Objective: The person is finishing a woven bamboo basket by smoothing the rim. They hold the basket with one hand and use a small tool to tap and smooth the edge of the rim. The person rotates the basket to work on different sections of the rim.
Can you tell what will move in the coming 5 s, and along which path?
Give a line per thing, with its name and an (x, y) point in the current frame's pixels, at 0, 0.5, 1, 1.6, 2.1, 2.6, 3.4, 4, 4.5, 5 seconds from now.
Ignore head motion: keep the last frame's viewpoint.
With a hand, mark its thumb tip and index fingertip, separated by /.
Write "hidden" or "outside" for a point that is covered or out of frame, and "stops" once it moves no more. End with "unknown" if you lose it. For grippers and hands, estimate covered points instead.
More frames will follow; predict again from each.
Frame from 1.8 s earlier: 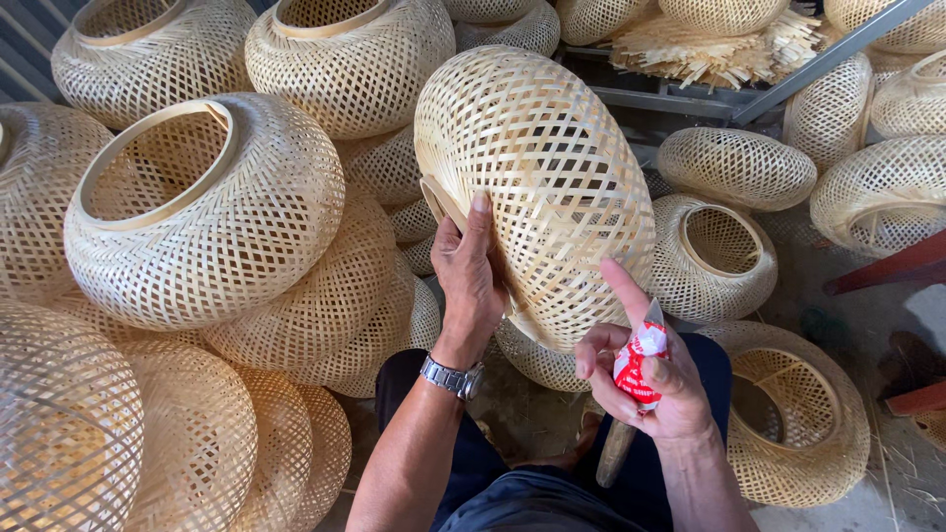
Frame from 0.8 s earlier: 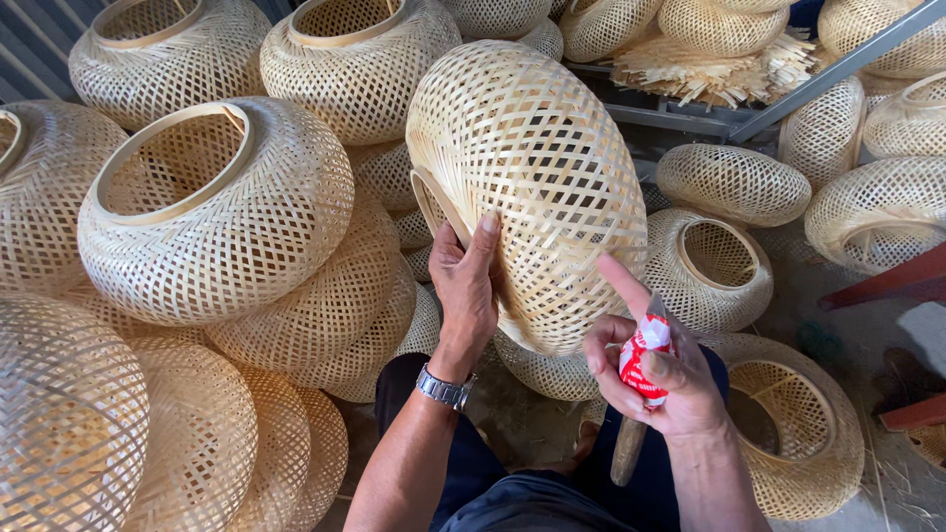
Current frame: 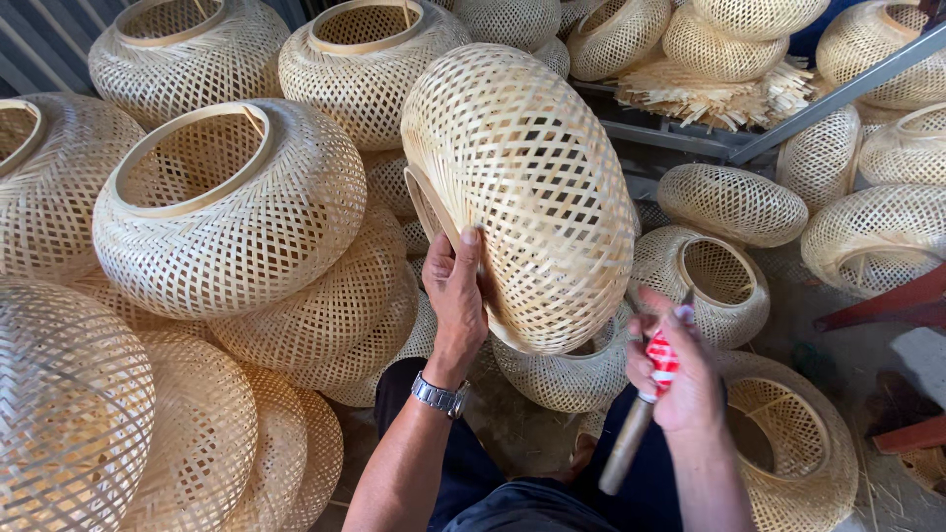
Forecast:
round woven bamboo basket: (520, 198) (625, 196) (544, 225) (545, 240) (547, 241) (546, 247) (549, 254) (544, 242) (547, 242) (551, 254)
knife with red-and-white wrapping and long handle: (652, 384) (603, 412) (599, 405) (697, 310) (680, 299) (675, 301) (691, 307) (662, 313) (683, 302) (726, 307)
left hand: (467, 234)/(475, 219) (506, 296)/(541, 266) (466, 197)/(487, 187) (478, 195)/(499, 192) (487, 191)/(509, 192) (491, 192)/(515, 196) (484, 194)/(505, 196) (495, 189)/(516, 205) (482, 191)/(507, 196) (467, 198)/(489, 196)
right hand: (676, 316)/(640, 293) (645, 318)/(609, 309) (600, 343)/(584, 358) (646, 300)/(655, 259) (635, 292)/(647, 264) (635, 309)/(644, 271) (633, 307)/(642, 271) (619, 324)/(634, 282) (630, 298)/(653, 266) (667, 304)/(695, 271)

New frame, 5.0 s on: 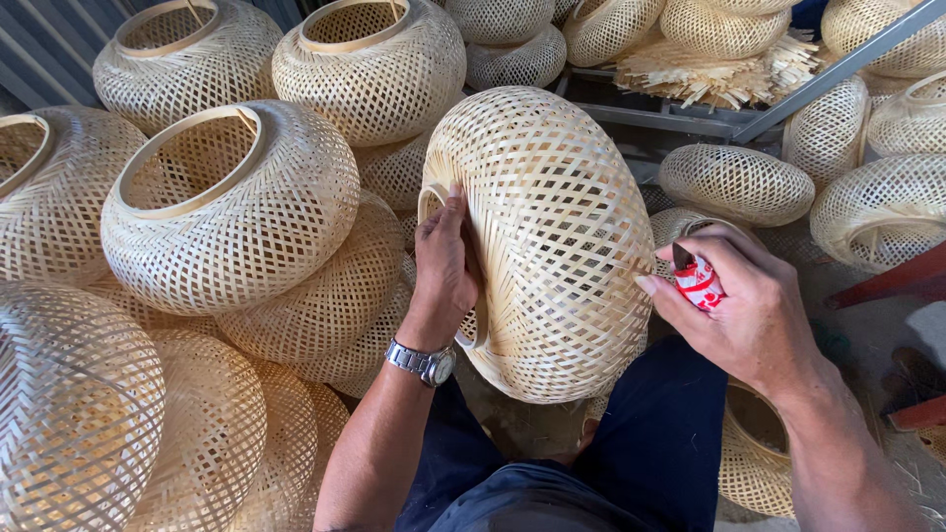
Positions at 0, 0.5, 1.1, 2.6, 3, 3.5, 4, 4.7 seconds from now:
round woven bamboo basket: (538, 244) (538, 245) (520, 229) (525, 246) (523, 230) (516, 229) stops
knife with red-and-white wrapping and long handle: (702, 287) (681, 307) (678, 307) (733, 346) (745, 331) (695, 350) (659, 312) (629, 298)
left hand: (452, 192)/(475, 189) (456, 190)/(477, 186) (427, 194)/(452, 189) (436, 194)/(456, 185) (415, 198)/(442, 182) (416, 191)/(436, 180) (433, 187)/(457, 192) (448, 189)/(475, 193)
right hand: (645, 286)/(671, 252) (626, 310)/(637, 274) (642, 307)/(645, 277) (643, 319)/(630, 274) (738, 294)/(741, 248) (640, 367)/(652, 275) (612, 302)/(627, 265) (588, 286)/(612, 262)

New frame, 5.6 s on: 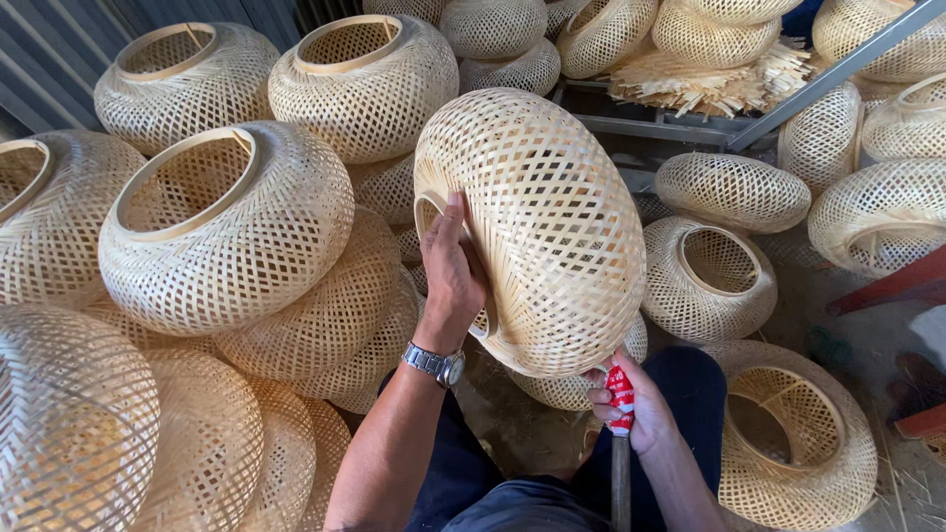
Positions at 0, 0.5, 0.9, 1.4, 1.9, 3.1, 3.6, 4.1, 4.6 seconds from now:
round woven bamboo basket: (531, 232) (526, 232) (522, 233) (526, 237) (538, 215) (566, 169) (526, 171) (576, 199) (509, 219)
knife with red-and-white wrapping and long handle: (621, 414) (659, 315) (638, 304) (632, 308) (624, 400) (601, 368) (603, 386) (597, 389) (590, 397)
left hand: (455, 200)/(473, 192) (498, 206)/(506, 203) (504, 211)/(512, 206) (506, 211)/(512, 208) (470, 200)/(492, 194) (474, 182)/(525, 196) (534, 238)/(525, 249) (540, 310)/(538, 266) (453, 187)/(470, 174)
right hand: (624, 353)/(598, 356) (619, 301)/(630, 276) (605, 296)/(624, 270) (607, 301)/(623, 280) (639, 330)/(610, 332) (631, 305)/(587, 316) (630, 319)/(574, 327) (624, 302)/(586, 311) (602, 333)/(568, 347)

